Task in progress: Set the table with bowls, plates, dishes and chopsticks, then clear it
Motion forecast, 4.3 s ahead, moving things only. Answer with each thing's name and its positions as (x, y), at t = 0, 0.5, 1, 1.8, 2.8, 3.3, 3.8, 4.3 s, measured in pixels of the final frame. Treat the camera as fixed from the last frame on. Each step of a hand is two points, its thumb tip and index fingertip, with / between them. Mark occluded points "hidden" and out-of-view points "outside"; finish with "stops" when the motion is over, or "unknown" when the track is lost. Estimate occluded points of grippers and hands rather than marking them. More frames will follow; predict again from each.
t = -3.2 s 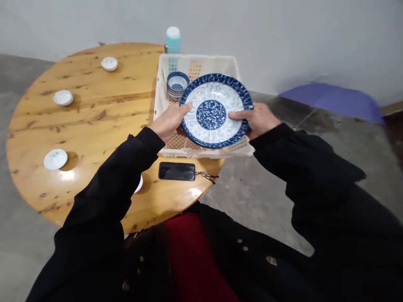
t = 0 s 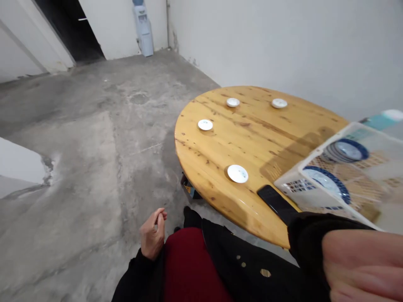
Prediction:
small white dish: (280, 103) (280, 103) (280, 103) (280, 103) (280, 103) (280, 103) (289, 101) (241, 97)
left hand: (163, 215)/(166, 210) (138, 155)/(141, 153) (123, 127)/(126, 133) (160, 86)/(163, 91) (227, 65)/(224, 71) unknown

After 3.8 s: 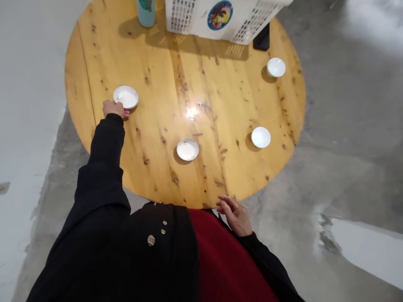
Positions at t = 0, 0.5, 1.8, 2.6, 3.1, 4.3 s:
small white dish: (126, 97) (181, 146) (190, 165) (259, 203) (280, 189) (250, 135)
left hand: (122, 102)/(125, 107) (175, 146)/(175, 150) (190, 161)/(188, 163) (273, 206)/(271, 209) (305, 194)/(301, 197) (273, 136)/(269, 138)
right hand: (221, 199)/(218, 198) (203, 147)/(199, 146) (205, 165)/(203, 169) (290, 211)/(279, 207) (320, 195)/(305, 191) (280, 124)/(271, 125)

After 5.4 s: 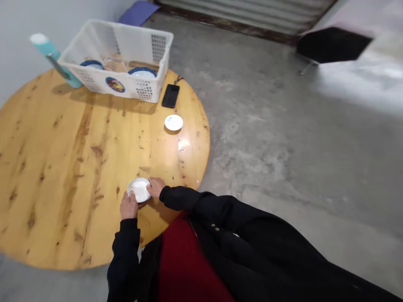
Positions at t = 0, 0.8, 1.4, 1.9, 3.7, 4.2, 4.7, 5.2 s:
small white dish: (139, 190) (226, 173) (235, 148) (205, 117) (176, 124) (198, 106) (223, 68) (206, 44)
left hand: (132, 191)/(133, 192) (220, 167)/(219, 176) (235, 142)/(233, 151) (199, 117)/(203, 123) (173, 123)/(171, 125) (196, 102)/(196, 107) (222, 63)/(219, 72) (207, 34)/(207, 48)
right hand: (148, 186)/(148, 186) (233, 171)/(228, 172) (241, 143)/(234, 147) (209, 114)/(206, 118) (180, 118)/(180, 120) (200, 103)/(200, 106) (226, 62)/(222, 71) (207, 39)/(205, 49)

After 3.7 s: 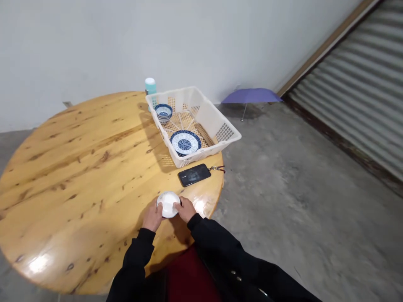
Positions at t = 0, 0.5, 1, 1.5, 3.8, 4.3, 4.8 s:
small white dish: (168, 204) (193, 215) (251, 214) (239, 185) hidden hidden (186, 112)
left hand: (162, 203)/(164, 199) (195, 216)/(194, 217) (275, 215)/(265, 215) (269, 179)/(260, 186) unknown
right hand: (176, 204)/(176, 205) (204, 217)/(204, 219) (284, 217)/(273, 217) (271, 178)/(264, 182) unknown

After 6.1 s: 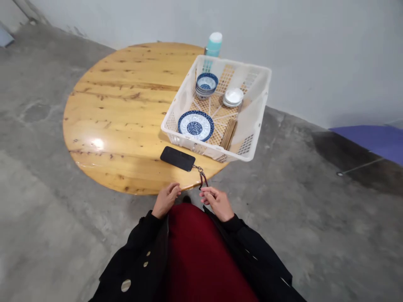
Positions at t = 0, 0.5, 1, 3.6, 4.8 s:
blue and white patterned plate: (196, 127) (196, 127) (196, 127) (143, 158) (57, 156)
blue and white patterned plate: hidden hidden hidden (114, 161) (31, 151)
left hand: (178, 187)/(181, 187) (185, 201)/(187, 200) (143, 190)/(148, 188) (98, 163)/(104, 166) (33, 149)/(43, 152)
right hand: (202, 191)/(200, 191) (203, 203)/(199, 201) (170, 198)/(169, 197) (150, 154)/(155, 155) (63, 153)/(66, 157)

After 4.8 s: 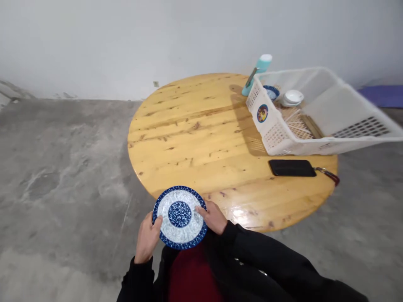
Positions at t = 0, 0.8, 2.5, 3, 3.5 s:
blue and white patterned plate: (180, 216) (189, 133) (196, 115) (197, 111) (216, 138)
blue and white patterned plate: (180, 220) (189, 134) (197, 116) stops
left hand: (163, 217)/(165, 217) (180, 128)/(179, 130) (186, 111)/(186, 110) unknown
right hand: (198, 207)/(198, 212) (199, 142)/(199, 147) (202, 125)/(207, 128) (204, 123)/(209, 123) (221, 157)/(229, 155)

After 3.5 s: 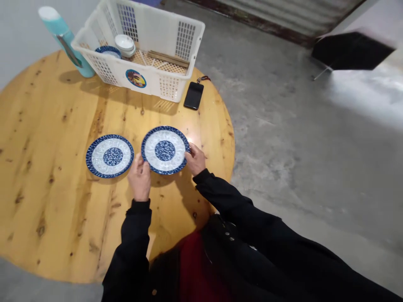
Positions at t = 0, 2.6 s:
blue and white patterned plate: (165, 150) (194, 157)
right hand: (186, 153)/(182, 144) (212, 161)/(209, 161)

